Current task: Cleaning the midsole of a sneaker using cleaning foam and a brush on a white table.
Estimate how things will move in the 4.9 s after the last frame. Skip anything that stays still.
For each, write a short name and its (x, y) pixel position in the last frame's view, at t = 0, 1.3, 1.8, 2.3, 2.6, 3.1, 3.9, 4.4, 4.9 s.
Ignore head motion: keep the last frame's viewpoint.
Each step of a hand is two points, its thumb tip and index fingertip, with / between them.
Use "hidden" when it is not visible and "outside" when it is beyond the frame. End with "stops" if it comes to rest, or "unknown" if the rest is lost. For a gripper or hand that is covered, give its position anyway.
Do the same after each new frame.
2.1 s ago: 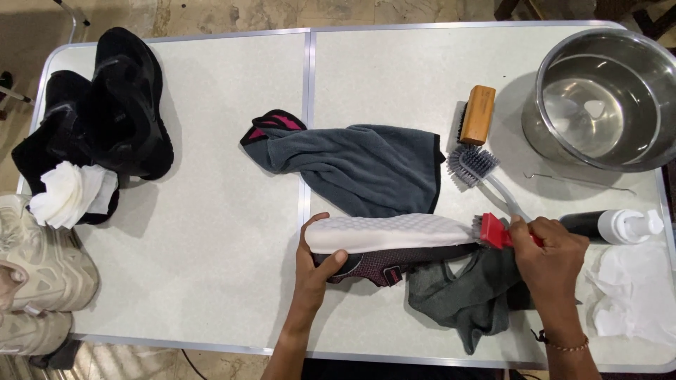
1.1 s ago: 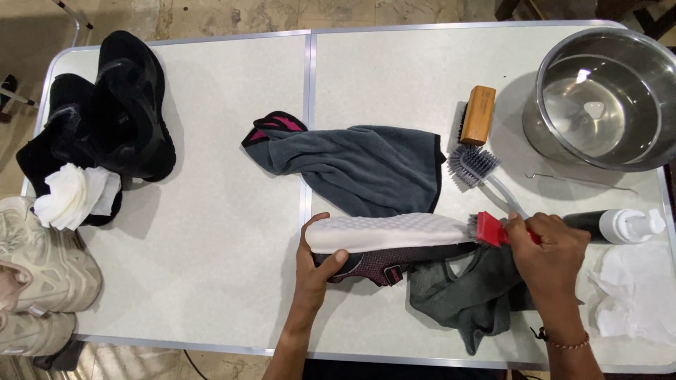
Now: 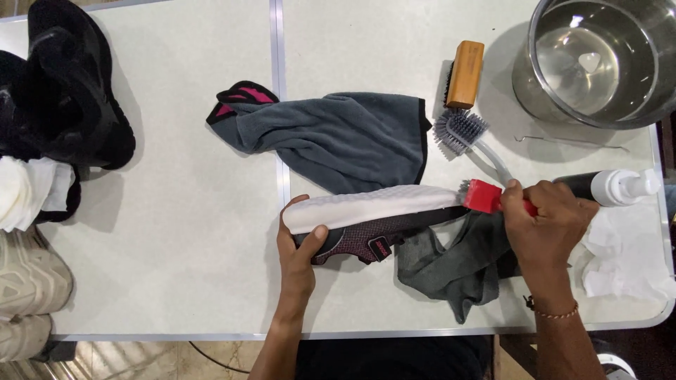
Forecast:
red scrub brush: (491, 198) (498, 179) (495, 187) (491, 190) (485, 188) (484, 194) (474, 198) (457, 203) (469, 198)
left hand: (323, 227)/(307, 200) (310, 222)/(306, 204) (309, 221)/(307, 201) (308, 219)/(302, 200) (308, 221)/(304, 200) (323, 227)/(309, 204) (337, 243)/(305, 202) stops
right hand: (520, 182)/(534, 224) (527, 162)/(535, 200) (523, 176)/(530, 212) (510, 181)/(519, 217) (502, 176)/(510, 206) (511, 179)/(518, 222) (501, 178)/(508, 218) (482, 179)/(492, 219) (487, 179)/(495, 203)

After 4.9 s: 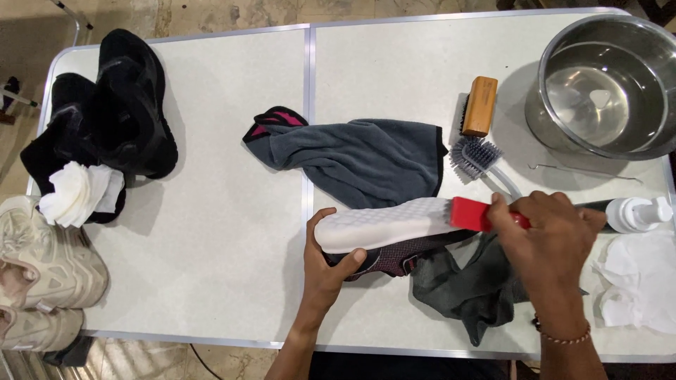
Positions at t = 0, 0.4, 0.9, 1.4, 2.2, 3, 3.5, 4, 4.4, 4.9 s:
right hand: (500, 200)/(507, 222) (508, 197)/(519, 223) (503, 201)/(513, 235) (506, 201)/(513, 232) (508, 199)/(515, 234) (498, 196)/(508, 237) (515, 195)/(521, 233) (497, 196)/(510, 240) (497, 196)/(511, 238) (514, 191)/(524, 227)

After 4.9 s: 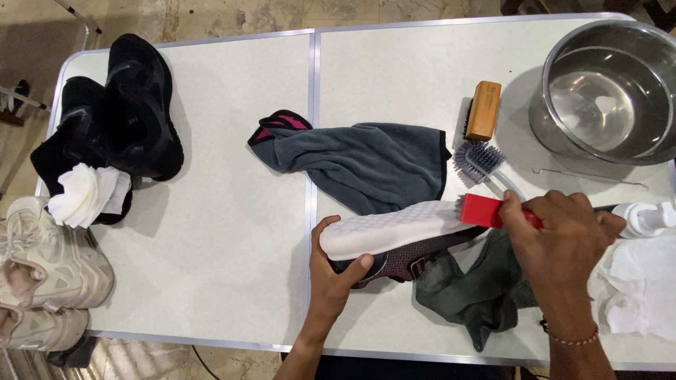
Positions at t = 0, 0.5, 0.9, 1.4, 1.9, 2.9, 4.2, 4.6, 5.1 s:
right hand: (518, 195)/(527, 231) (508, 198)/(515, 235) (509, 199)/(517, 231) (518, 197)/(530, 231) (515, 200)/(528, 236) (509, 201)/(523, 240) (506, 203)/(520, 240) stops

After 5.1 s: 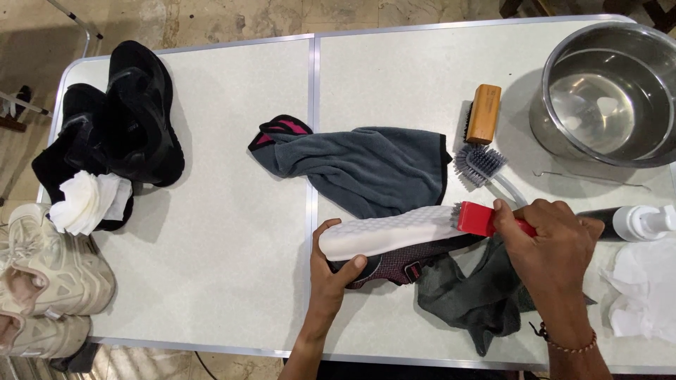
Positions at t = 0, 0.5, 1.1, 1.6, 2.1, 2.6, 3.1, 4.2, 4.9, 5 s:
red scrub brush: (487, 221) (488, 221) (489, 220) (489, 220) (487, 224) (496, 225) (482, 229) (480, 230) (490, 227) (477, 230)
left hand: (363, 259)/(341, 222) (363, 259)/(341, 222) (361, 259)/(341, 223) (362, 260)/(342, 223) (367, 265)/(339, 220) (375, 261)/(343, 216) (374, 263)/(342, 218) stops
right hand: (504, 206)/(525, 245) (504, 206)/(523, 242) (502, 205)/(524, 242) (503, 205)/(530, 245) (510, 201)/(517, 234) (521, 198)/(533, 241) (506, 203)/(517, 240) (508, 204)/(518, 243) (511, 204)/(521, 240) (503, 203)/(515, 242)

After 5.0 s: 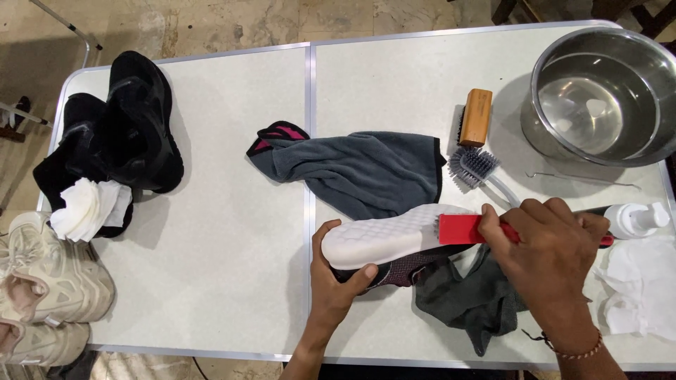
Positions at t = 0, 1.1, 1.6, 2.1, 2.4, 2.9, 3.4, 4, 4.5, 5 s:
red scrub brush: (472, 230) (485, 225) (474, 230) (477, 228) (472, 232) (477, 233) (488, 229) (476, 242) (491, 228) (485, 230)
right hand: (497, 203)/(508, 241) (506, 203)/(514, 236) (497, 204)/(511, 242) (496, 208)/(513, 240) (493, 208)/(508, 242) (495, 211)/(514, 243) (513, 198)/(529, 241) (496, 211)/(511, 243) (514, 200)/(528, 244) (511, 199)/(524, 244)

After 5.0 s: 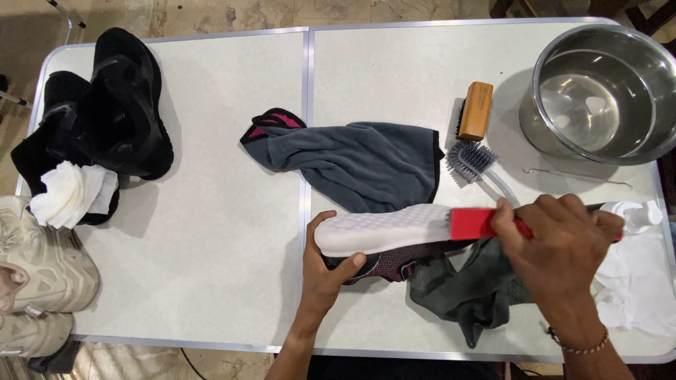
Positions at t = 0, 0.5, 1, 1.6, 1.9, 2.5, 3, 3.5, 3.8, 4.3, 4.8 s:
red scrub brush: (484, 224) (470, 232) (485, 223) (482, 229) (495, 217) (477, 229) (489, 215) (491, 214) (502, 204) (470, 211) (481, 211)
left hand: (361, 256)/(335, 215) (365, 256)/(340, 214) (363, 257)/(335, 213) (363, 257)/(339, 215) (362, 258)/(336, 216) (367, 258)/(339, 214) (365, 251)/(340, 218) (360, 246)/(341, 219) (355, 242)/(339, 219) (354, 239)/(338, 219) (359, 243)/(340, 219)
right hand: (511, 193)/(522, 238) (498, 202)/(507, 237) (506, 199)/(515, 229) (506, 201)/(519, 237) (520, 195)/(527, 230) (500, 201)/(514, 239) (517, 187)/(526, 228) (522, 187)/(527, 229) (530, 182)/(541, 218) (494, 188)/(503, 220) (509, 183)/(518, 227)

